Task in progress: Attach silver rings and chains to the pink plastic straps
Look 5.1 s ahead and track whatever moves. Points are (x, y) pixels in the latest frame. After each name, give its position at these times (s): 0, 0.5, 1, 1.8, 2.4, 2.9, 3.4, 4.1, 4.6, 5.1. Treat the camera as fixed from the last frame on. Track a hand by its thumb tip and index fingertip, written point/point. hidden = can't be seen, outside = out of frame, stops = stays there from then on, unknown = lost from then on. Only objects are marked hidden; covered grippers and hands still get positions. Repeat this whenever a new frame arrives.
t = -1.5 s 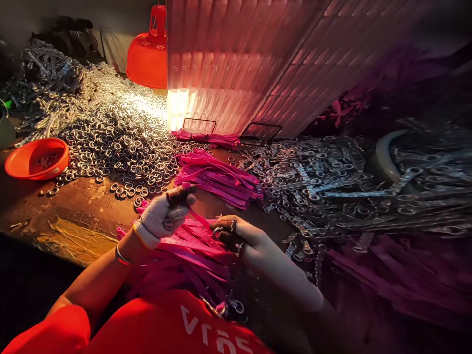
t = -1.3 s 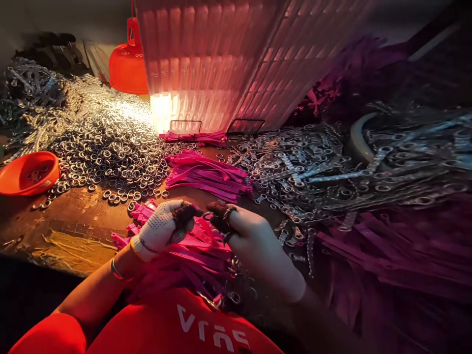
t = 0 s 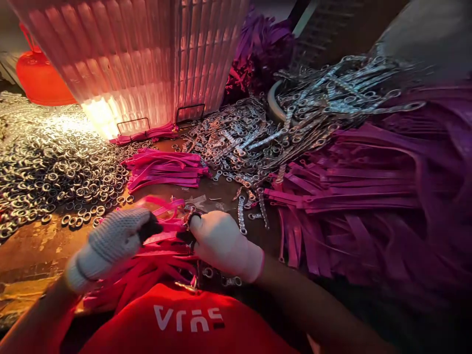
pink plastic strap: hidden hidden hidden hidden hidden hidden hidden (166, 205) (164, 208) (147, 245)
silver ring: hidden hidden (149, 228) (162, 231) (171, 220) hidden hidden (178, 220) (175, 227) (195, 225)
silver chain link: hidden hidden hidden (170, 223) (174, 218) (198, 207) (218, 198) (182, 213) (182, 218) hidden
left hand: (154, 233)/(156, 234) (143, 196)/(152, 199) (133, 192)/(151, 192) (160, 228)/(168, 221) (165, 220)/(166, 208) (187, 187)/(192, 187) (187, 187)/(189, 187) (169, 232)/(170, 235) (168, 235)/(167, 246) (142, 209)/(147, 203)
right hand: (192, 236)/(191, 231) (246, 184)/(246, 183) (219, 195)/(213, 192) (175, 229)/(160, 218) (181, 237)/(177, 236) (211, 198)/(205, 202) (220, 210)/(210, 199) (189, 228)/(182, 227) (187, 238)/(185, 235) (206, 221)/(207, 221)

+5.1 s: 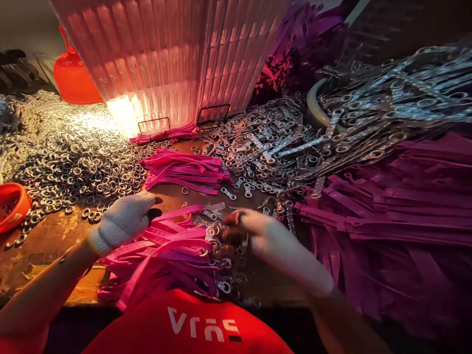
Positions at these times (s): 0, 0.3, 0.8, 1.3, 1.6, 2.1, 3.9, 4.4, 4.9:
bunch of pink plastic straps: (184, 171) (184, 171) (184, 171) (184, 171) (173, 167) (178, 179) (184, 183) (185, 188) (190, 189)
left hand: (158, 210)/(163, 204) (183, 201)/(184, 197) (123, 198)/(124, 201) (121, 166)/(124, 166) (147, 154)/(149, 155) (159, 150)/(161, 151) (101, 155)/(100, 156) (118, 175)/(122, 172) (164, 186)/(172, 175)
right hand: (225, 230)/(225, 230) (230, 197)/(229, 197) (226, 198)/(227, 204) (230, 201)/(227, 203) (194, 165)/(192, 161) (181, 173)/(180, 171) (183, 177)/(182, 178) (185, 178)/(184, 180) (189, 193)/(185, 192)

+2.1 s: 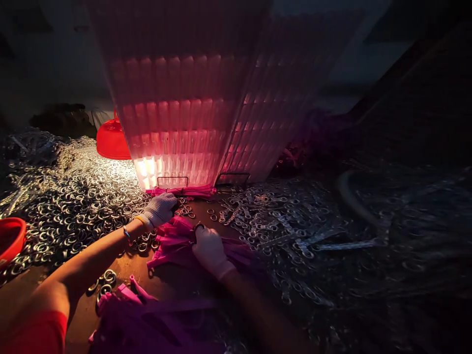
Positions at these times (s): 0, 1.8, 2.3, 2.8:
bunch of pink plastic straps: (193, 246) (199, 255) (201, 265) (209, 276)
left hand: (178, 206)/(179, 207) (118, 200)/(117, 200) (129, 227)/(134, 224) (175, 250)/(187, 237)
right hand: (197, 239)/(196, 234) (199, 245)/(197, 245) (202, 249)/(201, 250) (206, 276)/(201, 273)

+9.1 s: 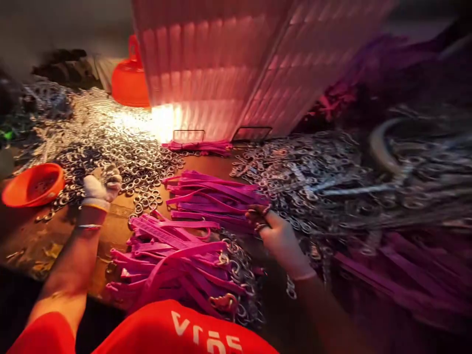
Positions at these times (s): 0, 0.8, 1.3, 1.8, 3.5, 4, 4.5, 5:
bunch of pink plastic straps: (215, 200) (209, 192) (209, 172) stops
handful of silver rings: (111, 179) (134, 187) (142, 210) hidden (209, 239) (191, 230) (198, 223) (185, 204)
left hand: (106, 166)/(122, 164) (137, 179)/(131, 181) (140, 211)/(151, 207) unknown
right hand: (252, 216)/(245, 211) (224, 200)/(221, 196) (236, 218)/(230, 215) (211, 194)/(206, 189) (227, 239)/(214, 231) (219, 216)/(201, 202) (229, 218)/(212, 201) (222, 213)/(229, 220)

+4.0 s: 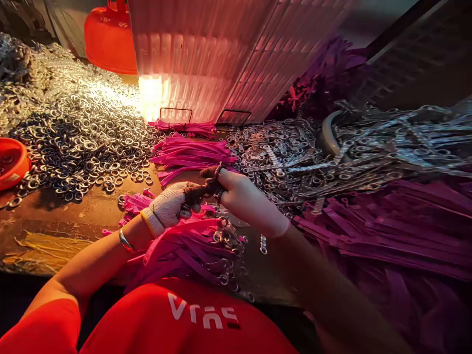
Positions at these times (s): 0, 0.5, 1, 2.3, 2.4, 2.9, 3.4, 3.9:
handful of silver rings: (188, 205) (193, 198) (180, 182) (157, 166) (172, 175) (202, 177) (219, 173) hidden
left hand: (205, 190)/(204, 194) (210, 185)/(205, 193) (194, 169)/(192, 173) (169, 155)/(169, 156) (186, 168)/(183, 170) (217, 169)/(218, 170) (233, 169)/(234, 171) (224, 159)/(226, 158)
right hand: (215, 189)/(198, 177) (222, 191)/(206, 177) (214, 188)/(220, 195) (197, 188)/(199, 193) (197, 187)/(199, 192) (216, 185)/(211, 193) (235, 179)/(228, 182) (237, 180)/(226, 176)

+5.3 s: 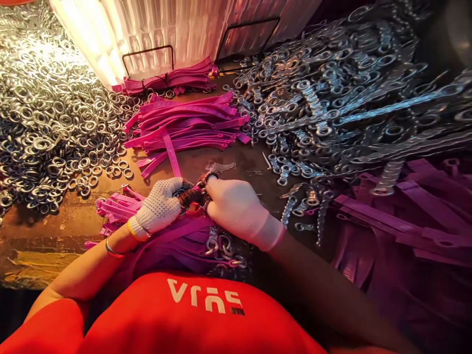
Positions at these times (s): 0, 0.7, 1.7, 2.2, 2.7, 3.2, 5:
pink plastic strap: (174, 165) (141, 195) stops
handful of silver rings: (183, 200) (117, 195) hidden (190, 222) (182, 224) (174, 227) hidden
left hand: (199, 192)/(192, 203) (139, 190)/(142, 184) unknown
right hand: (213, 198)/(208, 191) (235, 207)/(237, 203) (214, 210)/(191, 198) (222, 200)/(216, 187) (213, 186)/(209, 180) (196, 208)/(193, 204) (170, 161)/(169, 156)

